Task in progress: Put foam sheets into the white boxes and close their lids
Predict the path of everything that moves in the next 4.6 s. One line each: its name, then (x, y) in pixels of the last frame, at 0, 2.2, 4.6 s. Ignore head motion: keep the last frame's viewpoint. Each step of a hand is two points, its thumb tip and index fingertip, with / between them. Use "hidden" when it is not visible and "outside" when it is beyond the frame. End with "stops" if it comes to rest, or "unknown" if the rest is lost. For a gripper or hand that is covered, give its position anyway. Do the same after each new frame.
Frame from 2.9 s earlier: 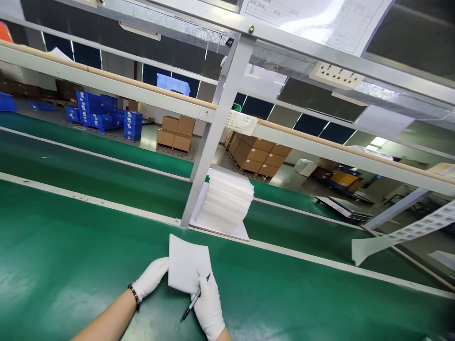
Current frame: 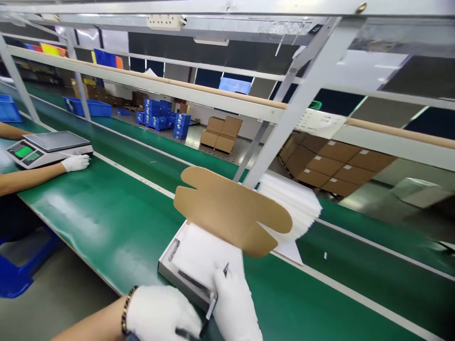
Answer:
black pen: (215, 298) outside (297, 275)
white cardboard box with lid: (201, 262) (211, 301) (227, 294)
left hand: outside (189, 294)/(190, 259) (221, 264)/(215, 273)
right hand: (222, 288)/(211, 269) outside (268, 256)/(273, 279)

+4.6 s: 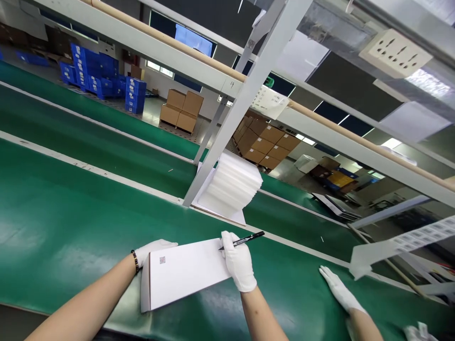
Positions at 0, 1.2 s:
black pen: (242, 241) (141, 297)
left hand: (181, 246)/(175, 255) (174, 233)/(178, 239)
right hand: (222, 231)/(225, 248) (140, 291)/(138, 276)

